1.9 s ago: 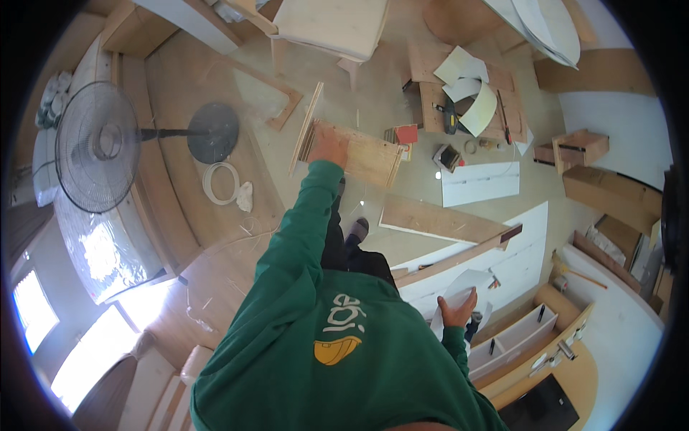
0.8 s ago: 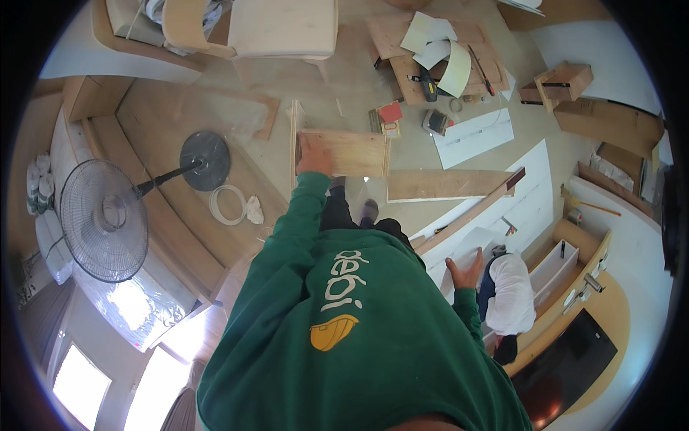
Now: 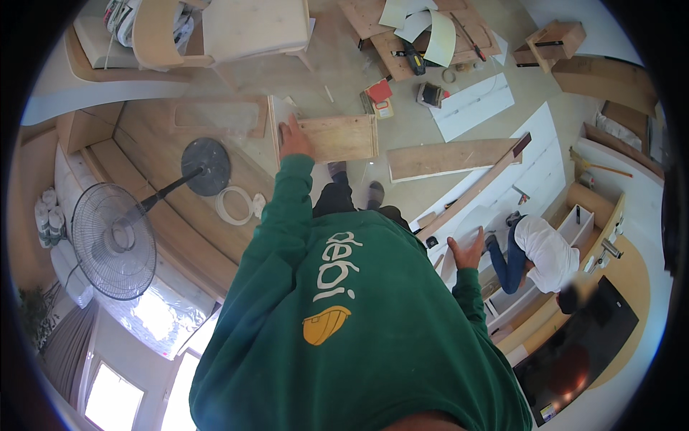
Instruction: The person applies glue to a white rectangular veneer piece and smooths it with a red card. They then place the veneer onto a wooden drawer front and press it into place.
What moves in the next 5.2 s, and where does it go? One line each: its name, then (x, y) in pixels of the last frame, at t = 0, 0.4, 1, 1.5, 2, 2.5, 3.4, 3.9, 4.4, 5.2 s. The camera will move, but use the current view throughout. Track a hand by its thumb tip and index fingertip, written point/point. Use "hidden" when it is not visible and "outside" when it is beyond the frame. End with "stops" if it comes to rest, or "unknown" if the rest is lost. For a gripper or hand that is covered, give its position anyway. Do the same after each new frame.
wooden drawer with white front: (327, 138) (326, 139) (318, 139) (286, 139) stops
white rectangular veneer sheet: (461, 246) (461, 241) (471, 250) (475, 249) (487, 217) (449, 205) (250, 256) (314, 208) (365, 165) (344, 138)
left hand: (303, 134)/(289, 115) (328, 144)/(321, 124) (334, 141)/(328, 117) (332, 161)/(323, 147) (307, 226)/(298, 217) (303, 277)/(302, 274) (282, 276)/(279, 271) (286, 232)/(286, 219) (321, 182)/(327, 173) (305, 160)/(304, 160)
right hand: (447, 240)/(481, 229) (448, 238)/(480, 226) (461, 247)/(487, 236) (466, 248)/(489, 240) (478, 219)/(493, 198) (496, 201)/(447, 159) (260, 280)/(239, 225) (333, 239)/(307, 195) (365, 161)/(355, 127) (331, 118)/(323, 107)

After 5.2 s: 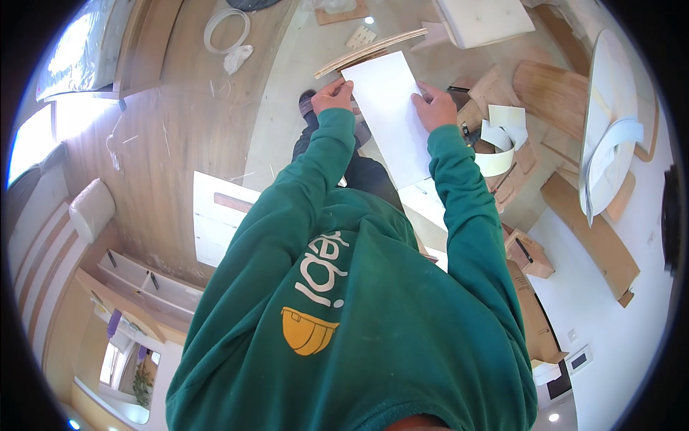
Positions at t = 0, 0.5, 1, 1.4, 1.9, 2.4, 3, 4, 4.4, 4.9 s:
left hand: (350, 84)/(345, 82) (342, 83)/(332, 79) (343, 82)/(333, 79) (342, 80)/(333, 78) (342, 80)/(333, 78) (344, 88)/(342, 75) (348, 91)/(348, 74) (369, 113)/(360, 105) stops
right hand: (413, 97)/(417, 84) (407, 90)/(411, 78) (406, 89)/(409, 77) (404, 88)/(408, 76) (403, 86)/(408, 74) (409, 87)/(412, 74) (412, 85)/(417, 73) (408, 86)/(414, 74) (403, 85)/(410, 74) (410, 92)/(422, 80)

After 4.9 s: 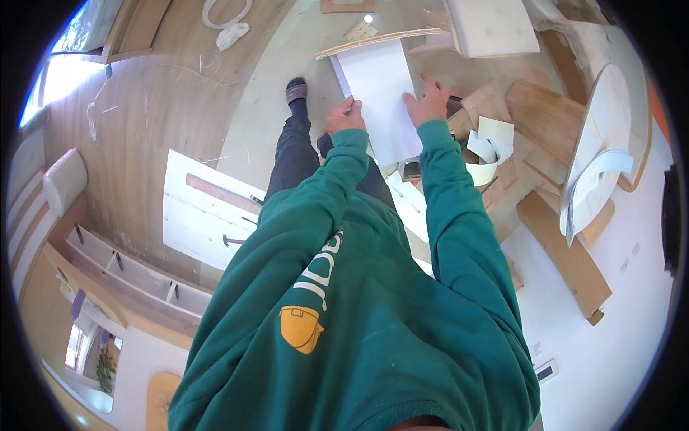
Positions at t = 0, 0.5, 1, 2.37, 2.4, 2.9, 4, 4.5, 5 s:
white rectangular veneer sheet: (384, 101) (383, 99) (384, 98) (366, 99) (367, 99) (367, 93) (373, 99) (374, 93) (365, 102)
left hand: (360, 103)/(351, 99) (370, 139)/(364, 133) (373, 141)/(366, 137) (359, 141)/(350, 144) (359, 141)/(351, 143) (353, 135)/(344, 135) (371, 70)/(386, 46) (378, 67)/(388, 41) (371, 70)/(381, 48)
right hand: (408, 91)/(422, 81) (417, 128)/(422, 124) (415, 128)/(420, 126) (392, 147)/(400, 147) (392, 147)/(401, 147) (389, 142)/(398, 141) (364, 106)/(400, 105) (364, 102)/(402, 105) (395, 109)/(415, 117)

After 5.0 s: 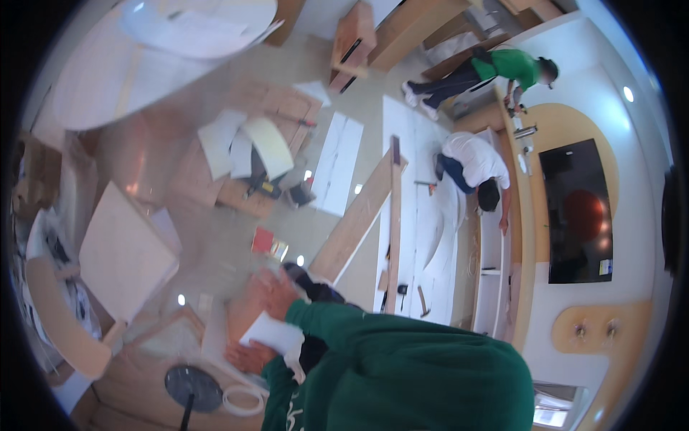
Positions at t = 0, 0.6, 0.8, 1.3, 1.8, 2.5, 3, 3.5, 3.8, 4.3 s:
white rectangular veneer sheet: (273, 332) (288, 323) (289, 327) (280, 325) (282, 315) (270, 323) (263, 324) (240, 326) (223, 313) (225, 305)
left hand: (249, 340)/(229, 343) (253, 343)/(233, 344) (255, 343)/(236, 342) (255, 378)/(239, 377) (257, 379)/(240, 375) (247, 381)/(230, 382) (272, 345)/(249, 339) (253, 335)/(231, 330) (237, 326)/(219, 321) (192, 341)/(173, 339)
right hand: (263, 302)/(258, 281) (257, 294)/(249, 275) (243, 324)/(229, 307) (241, 320)/(228, 307) (227, 346)/(213, 332) (252, 368)/(236, 359) (343, 292)/(341, 284) (399, 313)/(399, 313) (394, 316)/(394, 315) (381, 306)/(383, 304)

